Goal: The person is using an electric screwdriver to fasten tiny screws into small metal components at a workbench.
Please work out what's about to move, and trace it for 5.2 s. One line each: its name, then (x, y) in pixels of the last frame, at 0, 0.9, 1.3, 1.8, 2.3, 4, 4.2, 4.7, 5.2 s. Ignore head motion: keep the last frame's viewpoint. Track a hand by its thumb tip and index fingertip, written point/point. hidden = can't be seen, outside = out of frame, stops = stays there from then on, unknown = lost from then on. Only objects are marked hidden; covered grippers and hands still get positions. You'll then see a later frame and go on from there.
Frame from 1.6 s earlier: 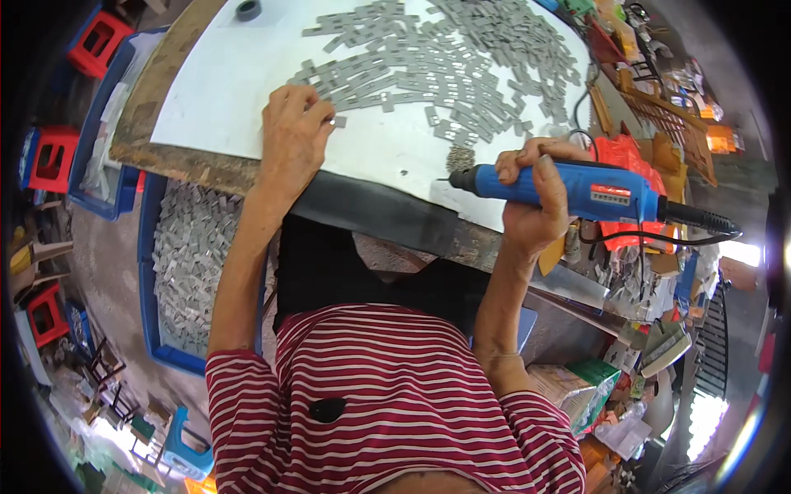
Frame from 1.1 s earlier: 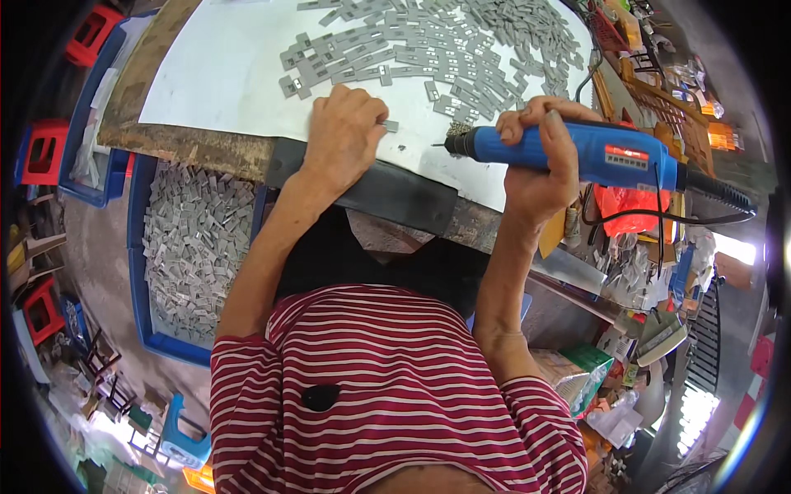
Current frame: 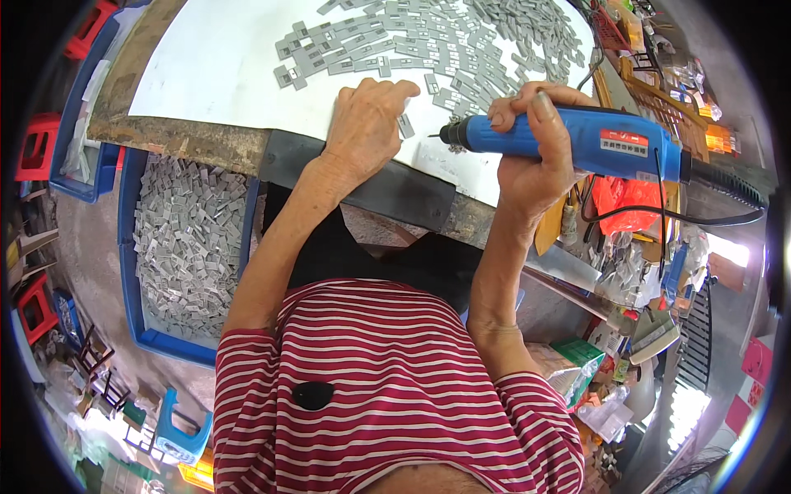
blue electric screwdriver: (578, 140) (586, 148) (565, 100) (537, 74) (523, 68) (503, 65) (512, 71) (520, 107) (574, 155)
left hand: (393, 110)/(412, 93) (404, 124)/(403, 112) (397, 124)/(398, 111) (399, 123)/(399, 112) (398, 123)/(398, 109) (397, 122)/(392, 115) (397, 121)/(393, 114) (397, 120)/(393, 110) (398, 113)/(394, 107)
right hand: (536, 100)/(549, 88) (554, 108)/(562, 97) (510, 59)/(522, 54) (473, 42)/(487, 38) (458, 40)/(471, 34) (422, 67)/(434, 40) (427, 79)/(446, 41) (424, 107)/(450, 67) (484, 133)/(518, 98)

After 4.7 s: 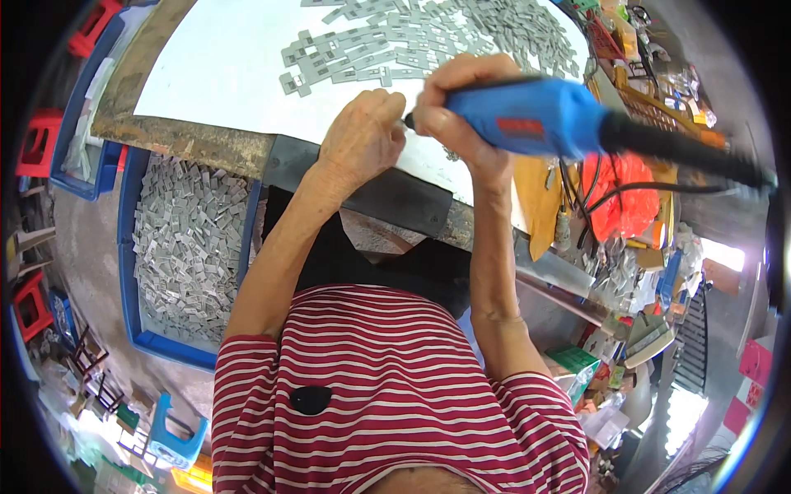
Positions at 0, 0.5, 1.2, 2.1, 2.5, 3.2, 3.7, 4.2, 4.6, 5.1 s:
blue electric screwdriver: (513, 116) (564, 159) (568, 167) (585, 161) (586, 158) (588, 152) stops
left hand: (396, 129)/(392, 118) (396, 122)/(393, 116) (177, 240)/(176, 239) (421, 143)/(422, 125) (422, 140)/(419, 129) (418, 130)/(421, 127) (417, 126)/(425, 128) (422, 127)/(427, 135) (419, 124)/(429, 136) (421, 132)/(419, 124)
right hand: (423, 116)/(448, 78) (480, 140)/(511, 107) (520, 143)/(533, 121) (564, 134)/(570, 105) unknown

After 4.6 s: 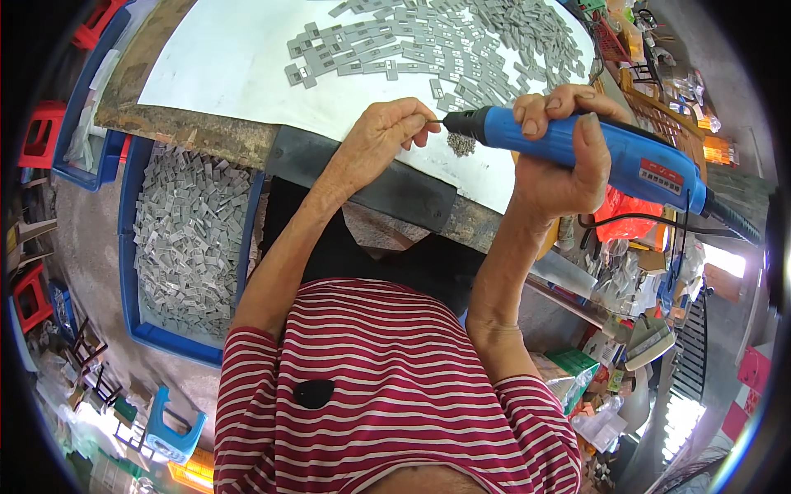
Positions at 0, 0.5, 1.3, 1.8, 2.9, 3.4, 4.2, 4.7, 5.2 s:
blue electric screwdriver: (602, 147) (600, 147) (599, 153) (599, 159) (566, 106) (506, 54) (497, 49) (503, 73) (485, 50)
small gray metal plate: (373, 68) (373, 68) (373, 68) (378, 68) (386, 107) (390, 110) stops
left hand: (425, 119)/(435, 131) (427, 127)/(424, 119) (419, 128)/(421, 115) (369, 81)/(376, 63) (378, 111)/(377, 104) (380, 115)/(380, 107) stops
right hand: (592, 133)/(592, 94) (591, 129)/(589, 94) (589, 128)/(591, 100) (579, 135)/(585, 107) (520, 73)/(531, 57) (443, 29)/(456, 21) (430, 31)/(446, 21) (427, 50)/(443, 34) (405, 51)/(409, 43)

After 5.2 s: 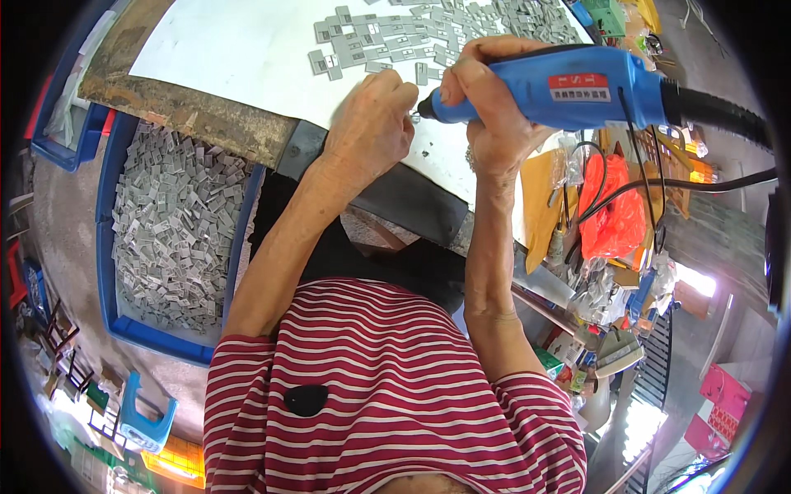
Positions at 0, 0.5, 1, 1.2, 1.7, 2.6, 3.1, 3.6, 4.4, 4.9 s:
blue electric screwdriver: (546, 90) (550, 95) (578, 158) (596, 184) (595, 203) (606, 209) hidden hidden (600, 211) (602, 210)
small gray metal plate: (413, 119) (413, 118) (411, 121) (421, 126) (303, 140) hidden hidden hidden hidden hidden
left hand: (402, 120)/(402, 110) (402, 118)/(402, 110) (403, 124)/(402, 112) (404, 126)/(408, 115) (292, 146)/(298, 125) (371, 172)/(380, 150) (435, 162)/(435, 146) (432, 158)/(428, 148) (426, 161)/(424, 158) (428, 161)/(436, 140)
right hand: (464, 67)/(469, 61) (462, 84)/(485, 58) (507, 132)/(532, 97) (530, 158)/(559, 118) (568, 179)/(586, 152) (587, 183)/(596, 153) unknown

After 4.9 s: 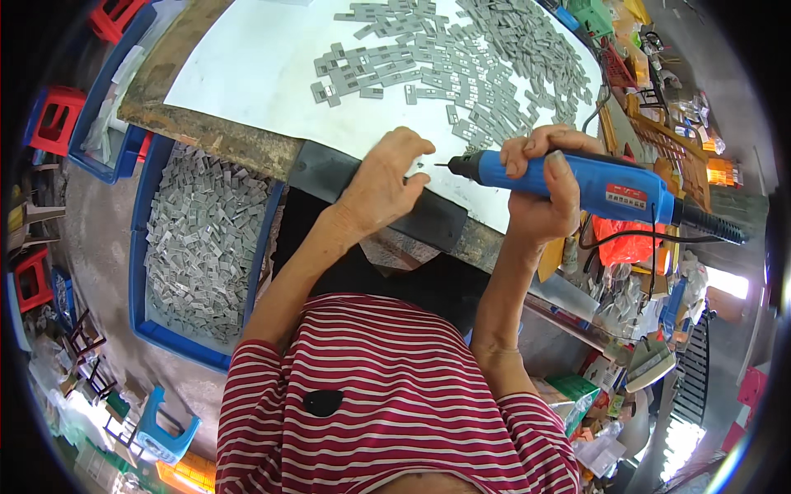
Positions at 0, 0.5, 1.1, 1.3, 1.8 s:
blue electric screwdriver: (581, 184) (582, 188) (560, 131) (543, 106) (511, 82)
small gray metal plate: (371, 93) (376, 93) (398, 125) stops
left hand: (423, 171)/(427, 151) (373, 96)/(378, 85) (398, 130)/(399, 116) (396, 132)/(395, 119) (399, 134)/(396, 123)
right hand: (553, 159)/(565, 136) (554, 168)/(563, 142) (514, 97)/(525, 84) (490, 75)/(503, 60) (454, 61)/(466, 48)

